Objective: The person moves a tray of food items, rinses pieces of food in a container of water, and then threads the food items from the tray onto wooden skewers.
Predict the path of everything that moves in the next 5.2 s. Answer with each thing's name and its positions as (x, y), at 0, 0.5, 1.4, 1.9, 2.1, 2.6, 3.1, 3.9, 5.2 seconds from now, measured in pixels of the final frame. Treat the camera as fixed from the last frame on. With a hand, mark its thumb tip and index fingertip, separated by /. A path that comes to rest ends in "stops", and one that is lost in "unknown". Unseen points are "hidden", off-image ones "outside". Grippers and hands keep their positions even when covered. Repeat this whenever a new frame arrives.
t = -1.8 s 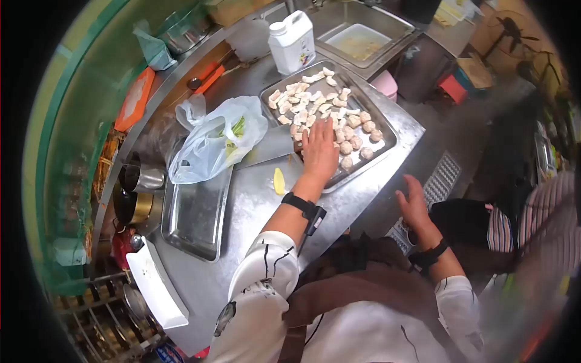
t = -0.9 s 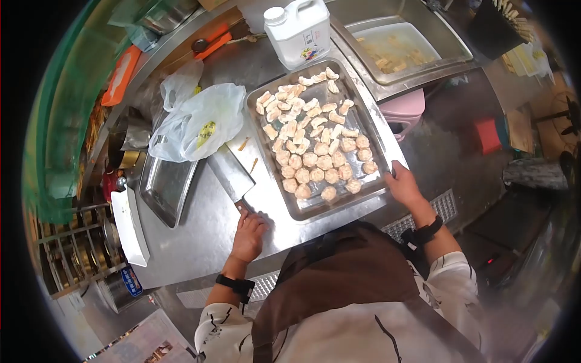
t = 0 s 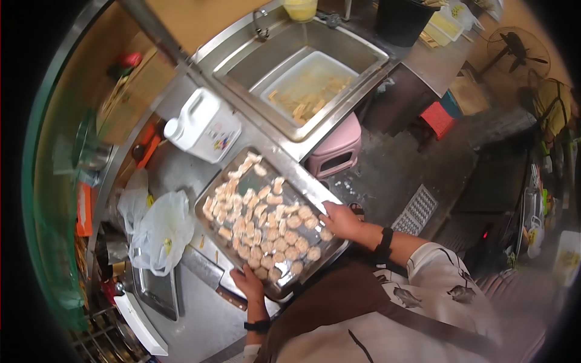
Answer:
left hand: (244, 265)/(242, 269) (258, 268)/(256, 273) (304, 281)/(296, 287) (305, 247)/(298, 250) (305, 241)/(297, 245) (309, 230)/(300, 234) (305, 229)/(298, 232) (320, 242)/(313, 245) (323, 247)/(321, 251)
right hand: (321, 218)/(325, 212) (327, 163)/(326, 162) (312, 125)/(311, 125) (304, 91)/(302, 85) (300, 106)/(295, 98) (319, 116)/(311, 121) (324, 87)/(321, 78) (311, 116)/(307, 116) (320, 80)/(313, 78)

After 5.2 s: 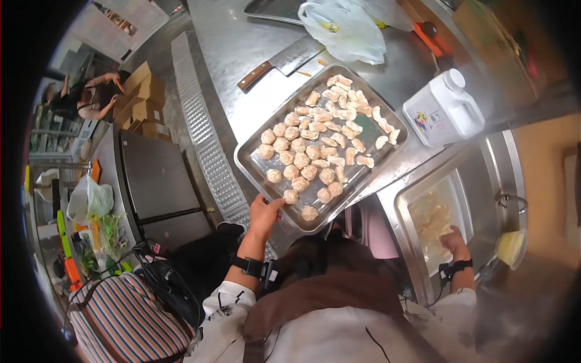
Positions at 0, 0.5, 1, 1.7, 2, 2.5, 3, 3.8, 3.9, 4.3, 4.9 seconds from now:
bundle of wooden skewers: hidden hidden outside outside outside outside outside outside outside outside (352, 270)
left hand: (284, 199)/(279, 194) (287, 203)/(288, 193) (290, 206)/(290, 207) outside (193, 361)/outside outside outside (188, 344)/(188, 312) (205, 321)/(217, 292) (360, 291)/(367, 281) (331, 181)/(333, 171)
right hand: (442, 236)/(446, 229) (395, 164)/(393, 167) (379, 162)/(381, 164) (260, 324)/(268, 317) (239, 351)/(246, 342) (241, 345)/(238, 336) (227, 352)/(221, 340) (235, 349)/(239, 345) (261, 345)/(268, 343) (338, 266)/(319, 269) (288, 233)/(289, 229)

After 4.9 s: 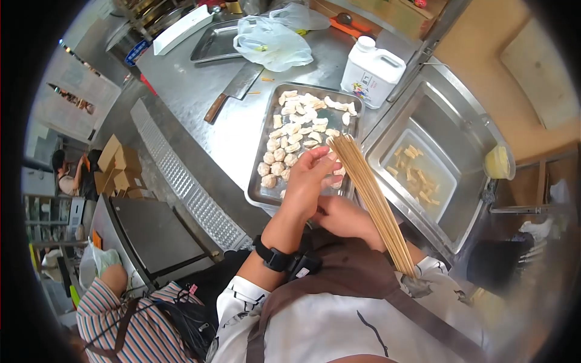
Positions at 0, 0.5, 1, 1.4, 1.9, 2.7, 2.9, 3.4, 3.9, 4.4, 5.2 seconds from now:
bundle of wooden skewers: (375, 204) (392, 181) (400, 172) (411, 165) (407, 157) (423, 149) (425, 145) (424, 138) (410, 134) (407, 141) (410, 146)
round pale meatball: hidden hidden (341, 194) (341, 194) (341, 194) (341, 195) (346, 160) (364, 127) (344, 123) (327, 120) (338, 117)
left hand: (331, 155)/(328, 151) (343, 145)/(335, 137) (359, 136)/(348, 129) (349, 146)/(335, 133) (346, 135)/(341, 130) (337, 203)/(334, 191) (338, 167)/(341, 165) (354, 131)/(356, 134) (352, 131)/(353, 134) (306, 133)/(319, 126) (311, 126)/(330, 125)
right hand: (312, 214)/(311, 212) (331, 194)/(334, 193) (340, 186)/(341, 182) (364, 153)/(356, 160) (367, 150)/(364, 155) (384, 153)/(372, 139) (383, 153)/(368, 140) (383, 148)/(364, 135) (372, 152)/(360, 131) (369, 163)/(354, 151) (370, 167)/(354, 155)

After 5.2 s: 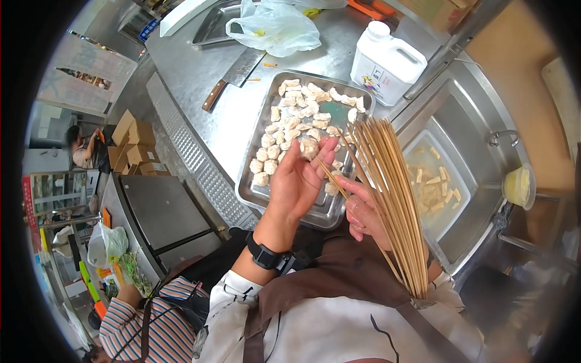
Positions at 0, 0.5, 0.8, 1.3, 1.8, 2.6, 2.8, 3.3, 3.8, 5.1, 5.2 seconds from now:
bundle of wooden skewers: (392, 207) (393, 205) (392, 201) (380, 190) (382, 184) (382, 191) (405, 185) (396, 192) (384, 198) (378, 196) (376, 195)
round pale meatball: (309, 148) (315, 149) (324, 156) (330, 163) (334, 168) (344, 163) (347, 162) (349, 170) (346, 175) hidden hidden
round pale meatball: hidden hidden hidden hidden hidden hidden hidden hidden (302, 203) (307, 160) (310, 163)
left hand: (292, 140)/(317, 138) (300, 142)/(321, 139) (314, 148)/(332, 147) (321, 156)/(342, 163) (322, 158)/(339, 157) (337, 153)/(316, 119) (331, 157)/(310, 126) (329, 165)/(321, 142) (306, 207)/(292, 197) (296, 157)/(313, 154) (300, 161)/(317, 158)
right hand: (351, 203)/(338, 181) (352, 199)/(340, 179) (352, 194)/(341, 174) (341, 185)/(340, 177) (342, 172)/(339, 161) (340, 192)/(333, 173) (358, 177)/(354, 177) (354, 194)/(350, 198) (346, 202)/(340, 181) (339, 201)/(330, 180) (338, 198)/(330, 179)

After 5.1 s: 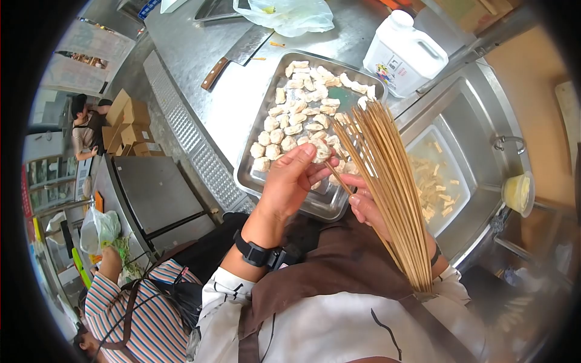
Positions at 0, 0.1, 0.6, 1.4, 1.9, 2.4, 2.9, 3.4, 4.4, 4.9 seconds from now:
bundle of wooden skewers: (393, 195) (392, 195) (390, 192) (383, 206) (395, 212) (409, 193) (402, 187) (409, 197) (404, 205) (406, 201)
round pale meatball: (319, 151) (322, 155) (338, 172) hidden hidden hidden hidden hidden hidden hidden
round pale meatball: hidden hidden hidden hidden hidden hidden (310, 180) (315, 165) (316, 141) (330, 152)
left hand: (308, 146)/(325, 144) (312, 151)/(329, 149) (330, 169)/(343, 165) (366, 147)/(368, 145) (388, 159)/(387, 157) (332, 149)/(317, 124) (313, 159)/(304, 144) (317, 171)/(316, 162) (305, 137)/(320, 130) (321, 152)/(339, 145)
right hand: (352, 198)/(342, 174) (353, 195)/(343, 173) (351, 194)/(358, 187) (374, 175)/(367, 175) (357, 188)/(345, 193) (366, 176)/(344, 183) (356, 185)/(347, 159) (367, 193)/(355, 167) (360, 206)/(347, 176) (364, 205)/(355, 172)

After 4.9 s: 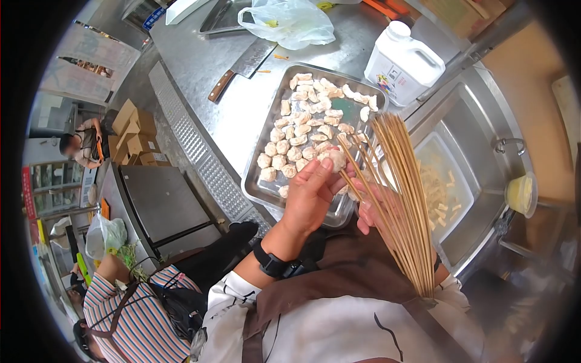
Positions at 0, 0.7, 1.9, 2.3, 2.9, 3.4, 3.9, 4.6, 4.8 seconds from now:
bundle of wooden skewers: (407, 204) (403, 189) (407, 194) (407, 198) (404, 201) (404, 197) (404, 191) (411, 190) (415, 192)
round pale meatball: (333, 160) (338, 167) (342, 176) (338, 179) (337, 180) hidden hidden hidden hidden
round pale meatball: (284, 191) (284, 191) (286, 191) (282, 163) (298, 154) (312, 166) (331, 174) (365, 174) hidden
left hand: (325, 160)/(342, 153) (339, 165)/(347, 163) (290, 197)/(282, 187) (272, 159)/(285, 155) (289, 145)/(300, 146) (310, 158)/(313, 163) (329, 167)/(332, 172) (345, 144)/(348, 129) (347, 151)/(346, 139)
right hand: (367, 209)/(357, 178) (356, 189)/(355, 166) (358, 198)/(346, 179) (354, 203)/(340, 185) (351, 208)/(337, 189) (349, 203)/(337, 184) (348, 199)/(349, 189) (350, 208)/(342, 212) (358, 199)/(347, 204)

